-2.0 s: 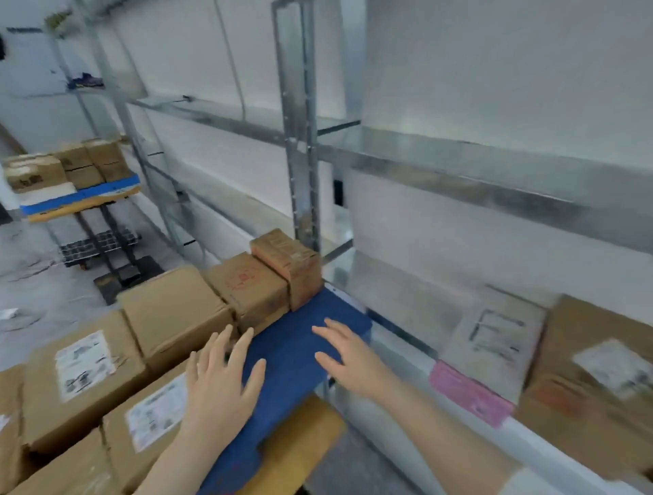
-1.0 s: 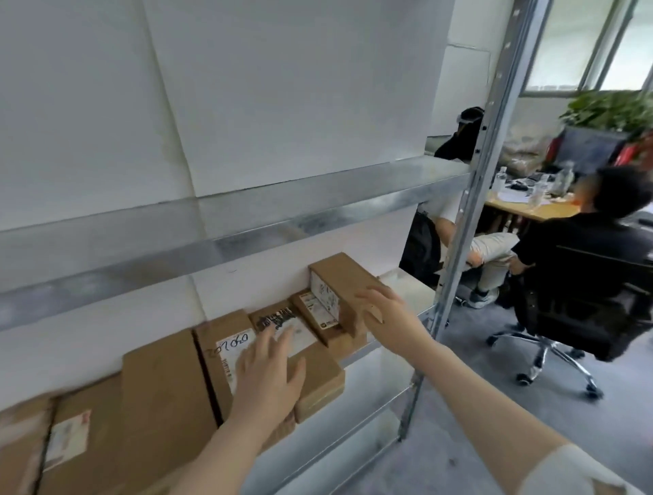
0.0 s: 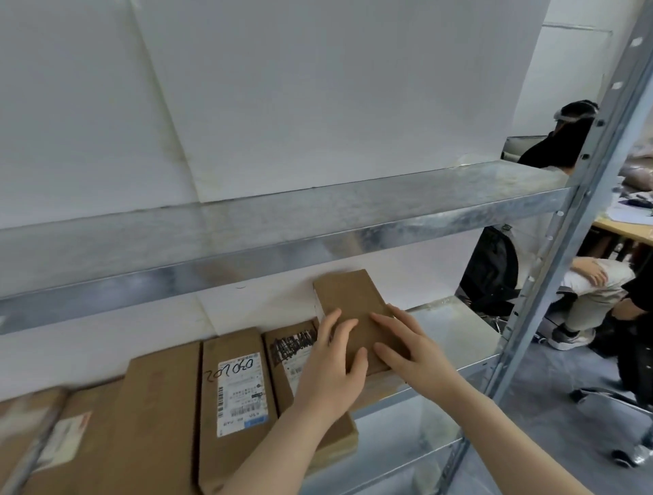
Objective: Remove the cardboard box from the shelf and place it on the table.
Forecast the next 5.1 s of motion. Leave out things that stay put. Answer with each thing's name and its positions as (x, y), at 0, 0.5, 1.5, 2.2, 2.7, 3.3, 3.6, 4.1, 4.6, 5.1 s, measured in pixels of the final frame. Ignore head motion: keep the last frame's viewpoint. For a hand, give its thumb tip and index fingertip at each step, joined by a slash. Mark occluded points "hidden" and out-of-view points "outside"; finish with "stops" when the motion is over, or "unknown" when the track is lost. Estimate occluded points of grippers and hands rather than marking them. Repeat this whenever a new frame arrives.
plain brown box with side label: (355, 322) (5, 436) hidden hidden hidden hidden hidden hidden hidden hidden
left hand: (365, 347)/(360, 317) (24, 479)/(12, 427) unknown
right hand: (375, 346)/(369, 316) (56, 460)/(35, 419) unknown

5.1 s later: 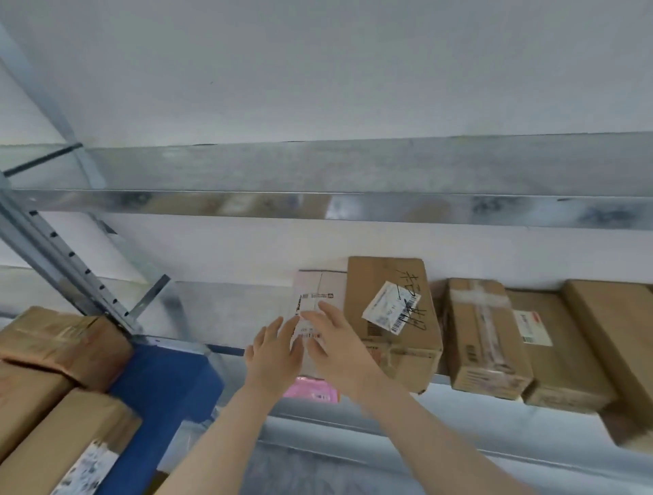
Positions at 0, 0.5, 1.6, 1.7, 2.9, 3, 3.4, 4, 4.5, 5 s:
white and pink box: (314, 316) (318, 326) (46, 409) outside hidden hidden hidden hidden hidden hidden
large brown box with tilted label: (393, 318) (393, 318) (393, 318) (393, 318) (393, 318) (393, 318) (393, 318) (393, 318) (396, 319) (334, 324)
left hand: (301, 333)/(296, 313) (292, 336)/(295, 315) (26, 441)/(5, 399) outside unknown
right hand: (312, 337)/(301, 310) (317, 341)/(317, 317) (65, 435)/(47, 389) outside unknown

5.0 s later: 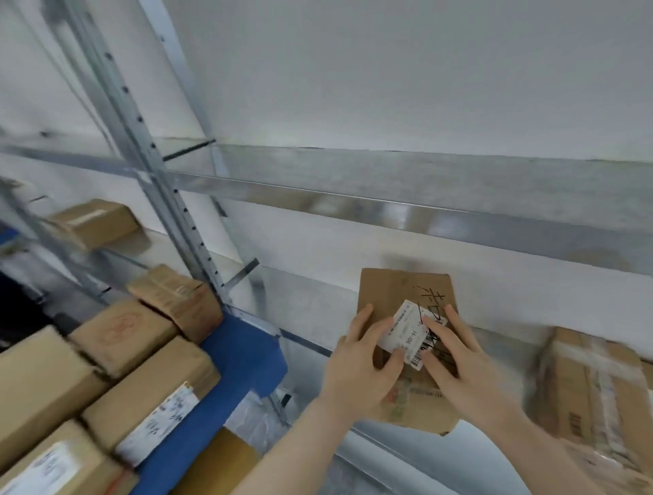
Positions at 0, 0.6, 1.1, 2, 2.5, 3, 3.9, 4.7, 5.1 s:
large brown box with tilted label: (410, 342) outside outside hidden hidden hidden outside stops
narrow brown box with crossed clear tape: (597, 408) (597, 408) (597, 408) (597, 408) (597, 408) (589, 400) (320, 354) outside outside
left hand: (403, 350)/(394, 314) outside outside (200, 346)/(207, 310) (572, 411)/(570, 366) (591, 408)/(590, 375) (313, 369)/(311, 330) outside outside
right hand: (423, 351)/(423, 315) outside outside (259, 365)/(268, 329) outside (599, 412)/(603, 377) (331, 367)/(322, 332) (13, 370)/outside outside

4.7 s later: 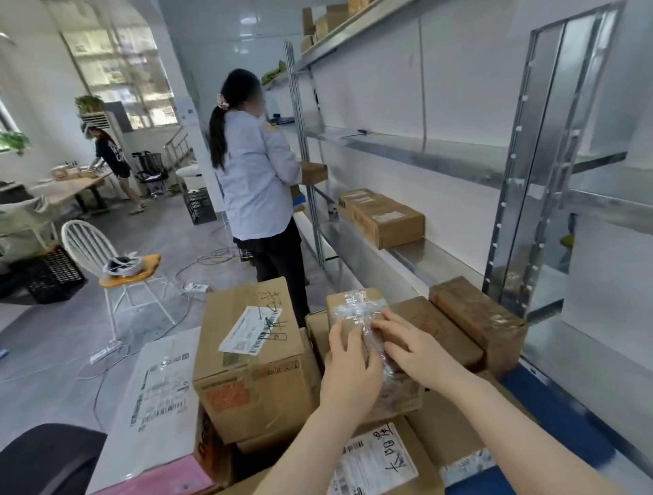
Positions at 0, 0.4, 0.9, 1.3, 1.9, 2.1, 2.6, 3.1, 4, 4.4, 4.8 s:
narrow brown box with crossed clear tape: (369, 347) (347, 340) (323, 335) hidden hidden hidden hidden hidden (320, 335) stops
small brown box with red-and-white label: hidden hidden hidden hidden hidden hidden hidden hidden (613, 406) (440, 311) (393, 312)
left hand: (374, 344)/(364, 318) (331, 323)/(330, 300) (303, 337)/(292, 310) outside unknown
right hand: (384, 342)/(368, 318) (359, 331)/(345, 309) (338, 322)/(332, 298) outside unknown

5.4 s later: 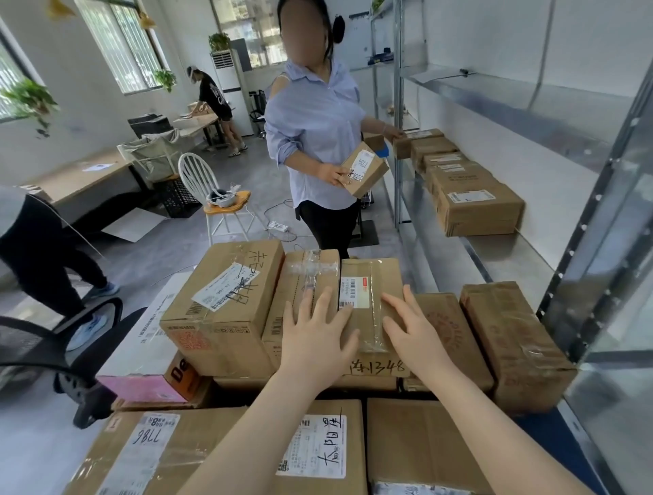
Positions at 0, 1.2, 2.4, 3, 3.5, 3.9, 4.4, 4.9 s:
long plain brown box: hidden hidden hidden hidden hidden outside (523, 381) (466, 300)

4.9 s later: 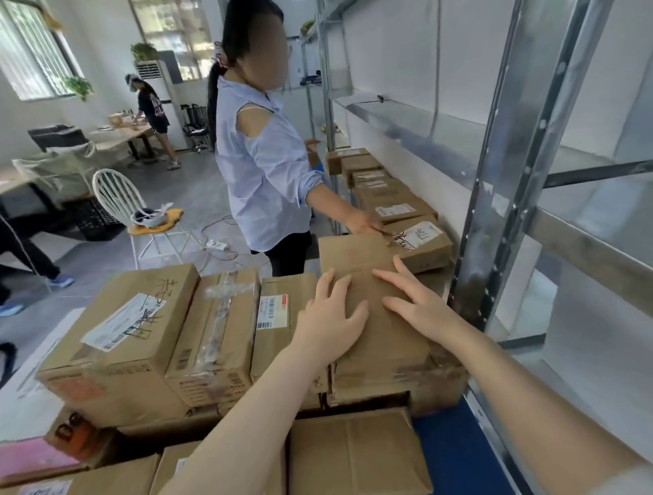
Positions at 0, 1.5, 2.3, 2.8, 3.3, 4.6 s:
long plain brown box: (375, 311) hidden hidden hidden hidden (370, 342)

